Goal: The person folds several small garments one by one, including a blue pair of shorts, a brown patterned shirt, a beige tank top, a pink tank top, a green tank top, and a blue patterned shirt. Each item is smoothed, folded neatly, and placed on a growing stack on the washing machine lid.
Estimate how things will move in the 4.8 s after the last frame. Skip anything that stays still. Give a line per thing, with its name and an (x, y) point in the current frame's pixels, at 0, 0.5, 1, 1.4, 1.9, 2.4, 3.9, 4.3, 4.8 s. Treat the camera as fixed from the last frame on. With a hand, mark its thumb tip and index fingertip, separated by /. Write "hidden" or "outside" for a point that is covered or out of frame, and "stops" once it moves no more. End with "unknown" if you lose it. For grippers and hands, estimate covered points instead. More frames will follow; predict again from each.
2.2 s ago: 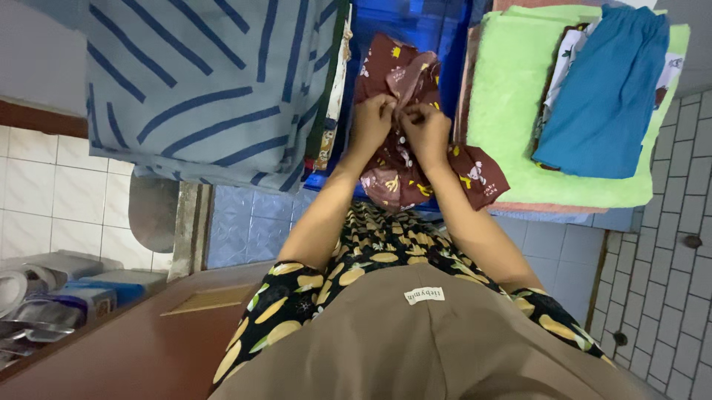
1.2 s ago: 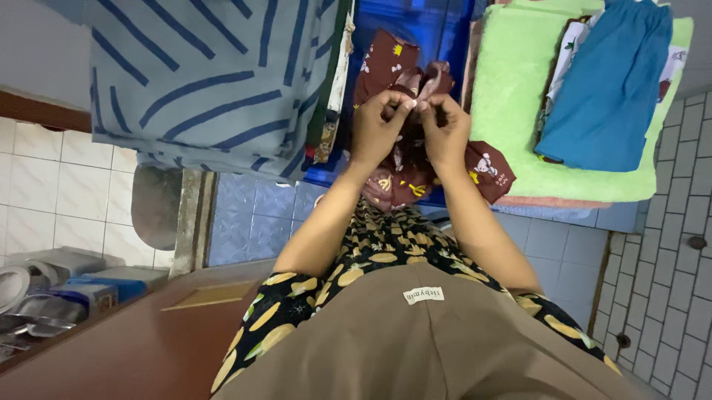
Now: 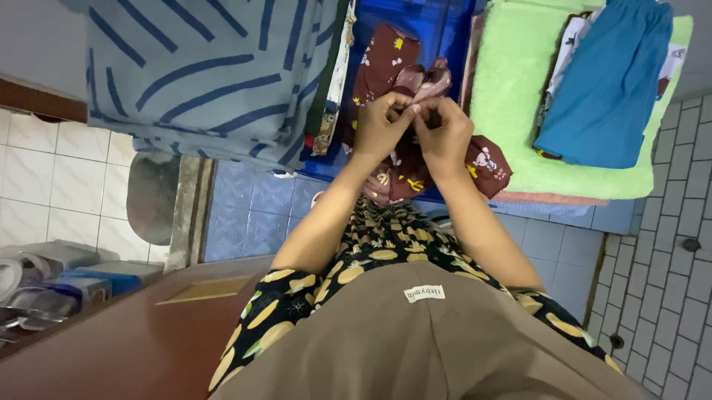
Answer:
brown patterned shirt: (412, 120) (412, 118) (415, 101) (470, 104) (548, 94) (463, 58) (635, 78) (657, 69) (686, 56)
left hand: (416, 108)/(411, 104) (396, 107)/(393, 83) (367, 164)/(370, 126) (393, 91)/(394, 83) (483, 48)/(473, 29) outside (609, 10)/outside outside outside
right hand: (418, 111)/(425, 109) (420, 138)/(425, 121) (437, 160)/(444, 156) (536, 108)/(529, 84) (672, 66)/(669, 58) (465, 104)/(464, 99) (708, 136)/(693, 147) outside/(705, 139) outside

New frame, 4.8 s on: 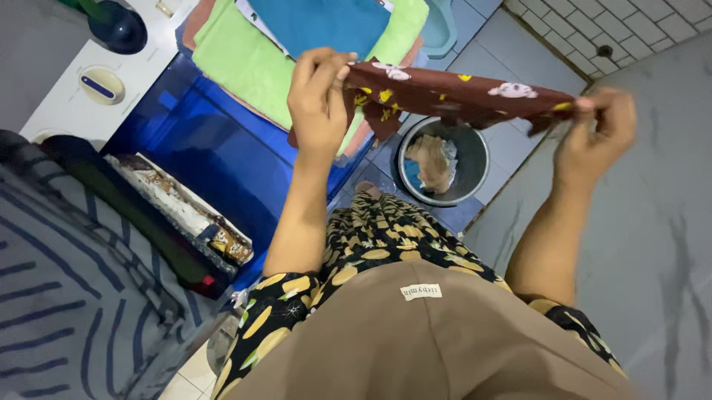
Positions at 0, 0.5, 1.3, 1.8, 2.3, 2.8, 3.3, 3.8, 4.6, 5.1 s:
brown patterned shirt: (451, 98) (465, 119) (473, 106) (456, 69) (303, 98) (352, 78) (370, 71) (376, 69) (372, 71) (355, 49)
left hand: (343, 66)/(349, 58) (358, 93)/(350, 84) (349, 101)/(339, 96) unknown
right hand: (584, 94)/(584, 110) (622, 79)/(600, 91) (631, 59)/(606, 53) (553, 25)/outside (326, 192)/(314, 177) (445, 66)/(454, 61) (458, 74)/(455, 68) (483, 56)/(474, 50) (495, 57)/(488, 65) (426, 125)/(426, 86)

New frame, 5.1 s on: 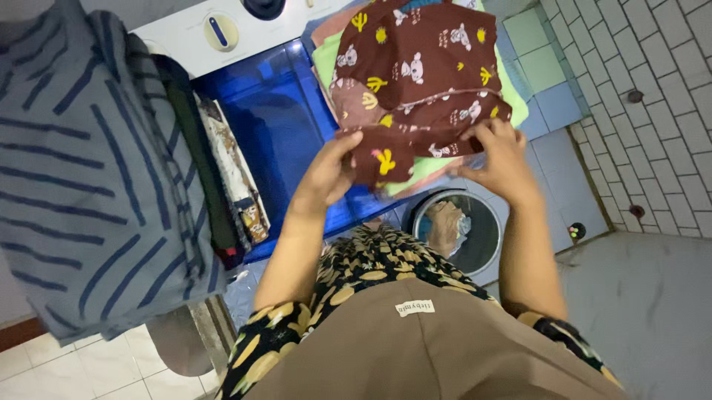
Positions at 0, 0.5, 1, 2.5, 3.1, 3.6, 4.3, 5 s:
brown patterned shirt: (421, 87) (430, 35) (427, 40) (446, 100) (435, 114) (433, 99) (462, 65) (453, 60)
left hand: (357, 136)/(371, 137) outside (366, 83)/(335, 61) (373, 101)/(352, 64) (373, 105)/(376, 60) (337, 103)/(342, 83) (384, 103)/(382, 76) (407, 41)/(391, 47)
right hand: (461, 169)/(470, 135) outside (424, 94)/(429, 79) (399, 37)/outside (426, 89)/(389, 49) (483, 44)/(485, 45) (399, 126)/(421, 49) (466, 78)/(475, 54)

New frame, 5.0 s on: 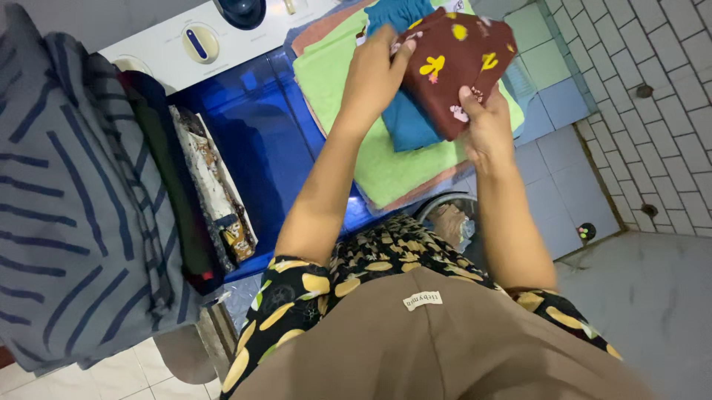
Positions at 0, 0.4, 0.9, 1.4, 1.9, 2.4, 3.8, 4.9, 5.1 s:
brown patterned shirt: (454, 69) (462, 51) (559, 37) (476, 61) (540, 66) (233, 200) (394, 352) stops
blue shorts stacked with folded white clothes: (409, 111) (409, 111) (409, 111) (461, 98) (501, 143) (238, 221) outside stops
beige tank top: (448, 224) (448, 224) (448, 224) (448, 224) (448, 224) (448, 224) (448, 224) (483, 234) (513, 229)
left hand: (410, 44)/(395, 48) (447, 57)/(434, 41) (413, 71)/(411, 45) (436, 77)/(418, 60) (356, 121)/(355, 93) (310, 234)/(300, 214) (460, 241)/(459, 238) (471, 257)/(475, 244) (500, 254)/(499, 234)
right hand: (464, 89)/(477, 67) (438, 90)/(481, 37) (534, 77)/(548, 30) (469, 145)/(463, 78) (560, 94)/(543, 62) (294, 177)/(277, 150) (503, 277)/(501, 274) (479, 252)/(479, 248) (504, 253)/(501, 245)

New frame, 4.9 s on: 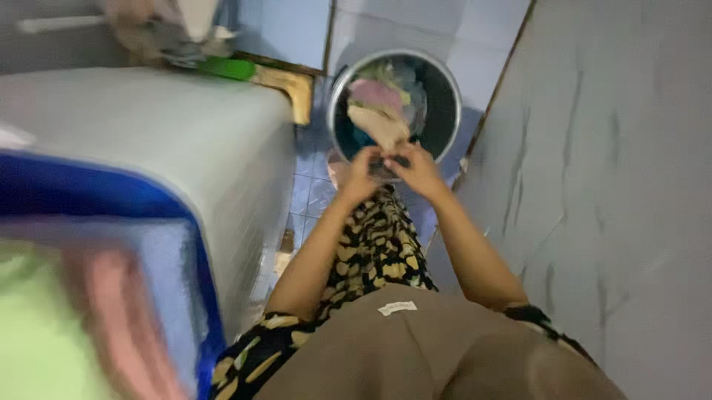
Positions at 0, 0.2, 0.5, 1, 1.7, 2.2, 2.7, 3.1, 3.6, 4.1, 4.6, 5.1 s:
beige tank top: (380, 128) (398, 127) (341, 183) outside outside (183, 347) (193, 301) (184, 226) (187, 278) (91, 295) outside outside
left hand: (383, 170)/(379, 148) (401, 178)/(384, 146) (322, 226)/(312, 203) outside outside outside outside/(84, 378) (123, 362)/(132, 339) outside/(198, 368) outside outside outside
right hand: (387, 162)/(386, 152) (393, 198)/(385, 181) (389, 329)/(369, 298) outside outside outside outside (97, 321)/(58, 319) outside (178, 347)/(66, 303) outside outside

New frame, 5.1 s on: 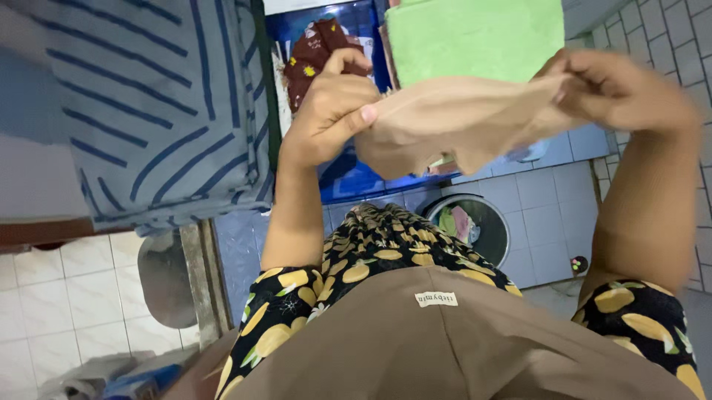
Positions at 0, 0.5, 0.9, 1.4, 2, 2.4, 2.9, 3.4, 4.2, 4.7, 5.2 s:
beige tank top: (456, 122) (437, 132) (457, 111) outside (488, 47) (491, 61) (484, 67) (516, 68) (511, 54) (480, 66) (477, 73)
left hand: (375, 112)/(369, 123) (343, 108)/(345, 123) (372, 114)/(351, 111) outside (411, 128)/(411, 118) (444, 23)/outside (410, 8)/outside (430, 9)/(422, 17) (425, 103)/(424, 76) (416, 50)/(429, 44) (432, 45)/(426, 36)
right hand: (560, 104)/(553, 94) (534, 89)/(526, 64) (577, 59)/(582, 46) outside (584, 121)/(571, 113) (563, 41)/(567, 57) (554, 49)/(570, 50) (654, 43)/(688, 6) (580, 100)/(596, 91) (505, 86)/(507, 73) (493, 85)/(495, 77)

